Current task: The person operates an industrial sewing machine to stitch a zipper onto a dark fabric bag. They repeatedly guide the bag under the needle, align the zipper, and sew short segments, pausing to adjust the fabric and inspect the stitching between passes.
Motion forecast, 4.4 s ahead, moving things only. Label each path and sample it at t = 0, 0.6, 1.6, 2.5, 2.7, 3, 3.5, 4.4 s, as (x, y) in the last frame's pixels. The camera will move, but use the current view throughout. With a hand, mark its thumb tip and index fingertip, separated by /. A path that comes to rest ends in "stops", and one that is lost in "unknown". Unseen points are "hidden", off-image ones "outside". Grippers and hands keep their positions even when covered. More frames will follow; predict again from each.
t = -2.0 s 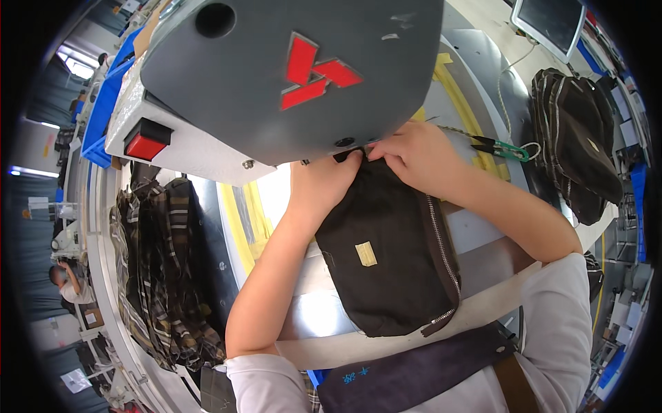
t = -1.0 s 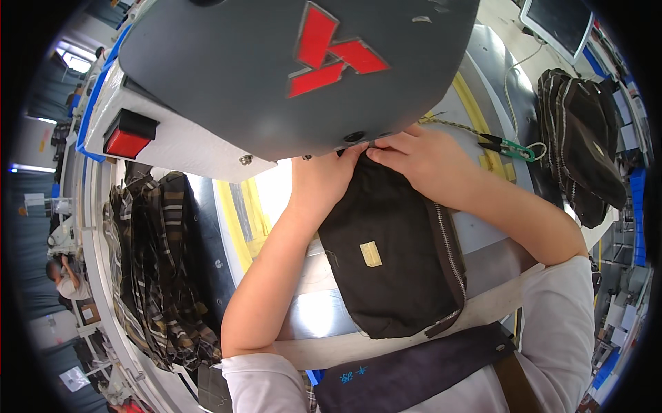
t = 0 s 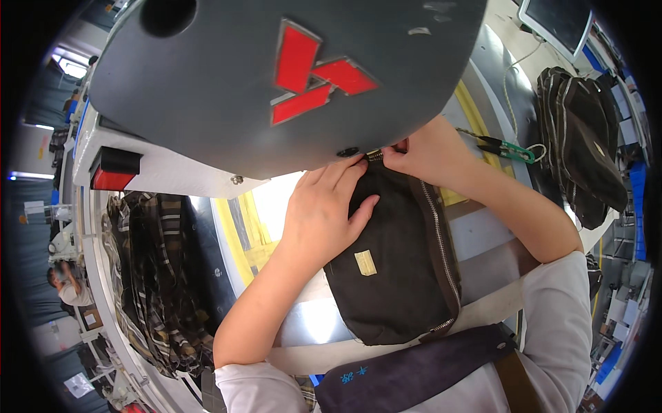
dark zippered fabric bag: (391, 255) (390, 253) (388, 254) (380, 254) (379, 253) (379, 252) (379, 252) (379, 245)
left hand: (368, 199)/(361, 167) (370, 195)/(365, 163) (363, 196)/(361, 166) (357, 195)/(362, 166) (356, 194)/(361, 165) (354, 194)/(356, 163) (352, 193)/(354, 164) (349, 181)/(349, 155)
right hand: (388, 153)/(397, 148) (384, 152)/(385, 141) (392, 148)/(384, 148) (401, 171)/(382, 155) (400, 176)/(381, 157) (401, 175)/(381, 156) (401, 173)/(381, 154) (396, 164)/(377, 145)

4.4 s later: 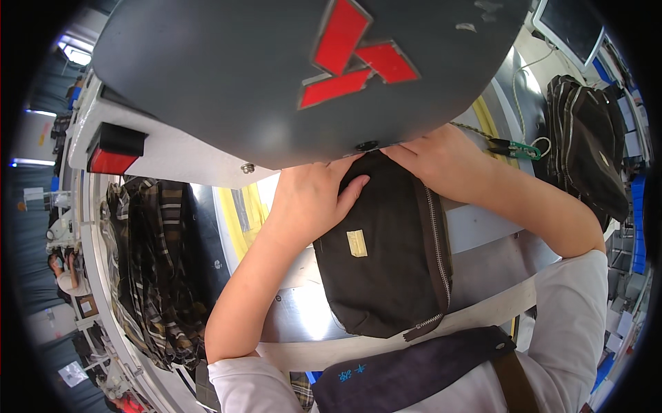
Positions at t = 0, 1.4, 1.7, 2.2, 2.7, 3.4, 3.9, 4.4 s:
dark zippered fabric bag: (385, 243) (390, 249) (387, 240) (387, 242) (368, 252) (369, 310) stops
green thread snips: (514, 150) (514, 150) (514, 150) (514, 150) (514, 150) (518, 161) (430, 202) (397, 199)
left hand: (357, 177)/(359, 150) (364, 188)/(366, 161) (360, 172)/(358, 150) (362, 172)/(359, 151) (339, 176)/(333, 160) (375, 258)/(382, 239) stops
right hand: (406, 162)/(388, 141) (412, 171)/(392, 150) (409, 161)/(390, 140) (409, 161)/(391, 141) (391, 169)/(377, 154) (528, 167)/(524, 154) (427, 215)/(434, 194) (400, 206)/(413, 191)

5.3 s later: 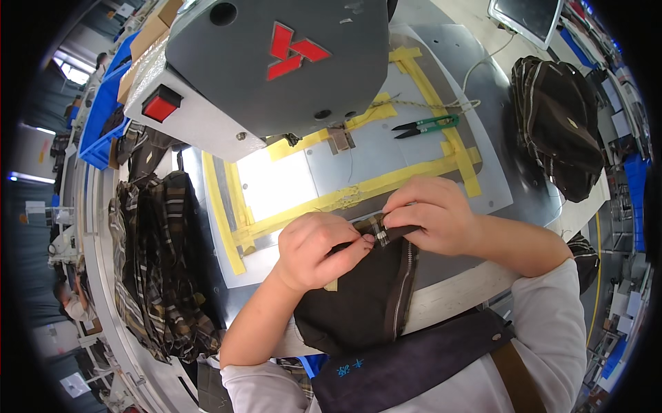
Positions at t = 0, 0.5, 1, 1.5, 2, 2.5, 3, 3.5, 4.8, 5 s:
dark zippered fabric bag: (359, 289) (344, 251) (372, 229) (397, 251) (388, 253) stops
left hand: (365, 241)/(366, 241) (288, 204)/(261, 179) (330, 232)/(321, 226) (346, 184)/(340, 179) (346, 188)/(340, 176) (357, 195)/(356, 187) (348, 188)/(347, 185) (345, 190)/(346, 191) (347, 188)/(340, 175) (346, 195)/(346, 187)
right hand: (397, 229)/(390, 221) (378, 232)/(355, 209) (391, 175)/(387, 159) (367, 180)/(371, 171) (369, 180)/(369, 171) (365, 167)/(363, 166) (362, 179)/(361, 172) (370, 183)/(362, 180) (369, 188)/(366, 184) (375, 198)/(374, 194)

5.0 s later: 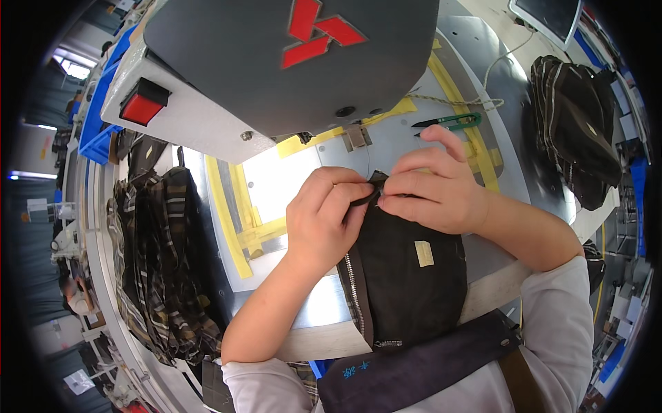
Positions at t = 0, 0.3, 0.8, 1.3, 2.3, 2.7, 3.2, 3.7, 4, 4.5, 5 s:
left hand: (362, 197)/(363, 189) (366, 206)/(372, 199) (357, 202)/(360, 194) (364, 208)/(367, 201) (361, 208)/(370, 191) (367, 200)/(363, 191) (378, 198)/(364, 190) (374, 197)/(361, 189) (379, 202)/(366, 190) stops
right hand: (394, 202)/(394, 199) (393, 185)/(398, 177) (388, 196)/(389, 191) (391, 194)/(394, 191) (390, 205)/(394, 205) (387, 198)/(384, 185) (383, 184)/(388, 173) (389, 194)/(380, 181) (393, 199)/(389, 184) stops

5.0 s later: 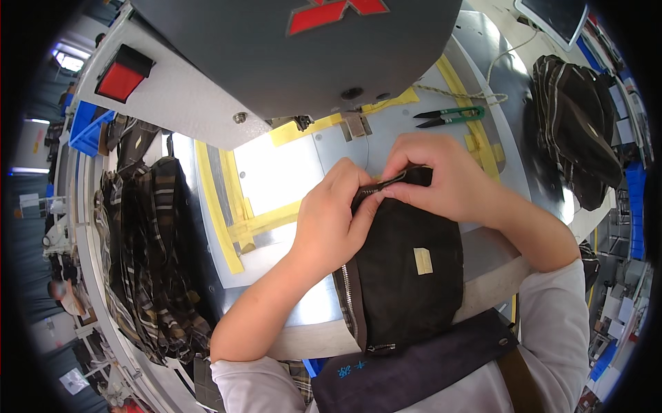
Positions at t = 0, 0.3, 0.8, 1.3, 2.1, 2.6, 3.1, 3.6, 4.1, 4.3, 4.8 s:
dark zippered fabric bag: (399, 263) (399, 272) (399, 273) (398, 272) (396, 260) (395, 259) (395, 258) (393, 243) (394, 221) (396, 222) (396, 226)
left hand: (374, 198)/(366, 191) (369, 207)/(377, 197) (369, 206)/(373, 196) (371, 208)/(382, 196) (379, 199)/(359, 202) (371, 195)/(354, 195) (371, 192)/(358, 191) (342, 152)/(335, 155) (338, 127)/(332, 125) (337, 135)/(342, 126) (334, 153)/(351, 136)
right hand: (393, 192)/(394, 179) (397, 215)/(406, 213) (397, 219)/(403, 220) (398, 217)/(402, 215) (381, 185)/(385, 176) (378, 178)/(384, 175) (379, 177)/(384, 173) (368, 144)/(378, 139) (369, 118)/(374, 117) (368, 118)/(372, 117) (374, 121)/(382, 127)

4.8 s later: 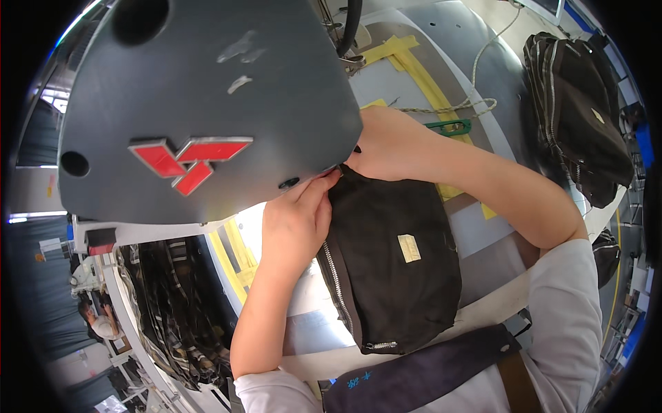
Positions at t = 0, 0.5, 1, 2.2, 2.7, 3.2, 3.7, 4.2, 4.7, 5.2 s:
left hand: (320, 194)/(334, 176) (320, 199)/(334, 177) (327, 197)/(337, 177) (339, 205)/(339, 173) (334, 205)/(336, 179) (337, 207)/(335, 180) (338, 207)/(335, 181) (337, 205)/(335, 179) stops
right hand: (357, 153)/(366, 157) (349, 153)/(354, 149) (347, 146)/(350, 139) (373, 178)/(365, 166) (370, 182)/(363, 168) (373, 182)/(369, 170) (373, 182)/(368, 171) (374, 179)/(369, 167) (371, 165)/(359, 148) (375, 168)/(361, 149)

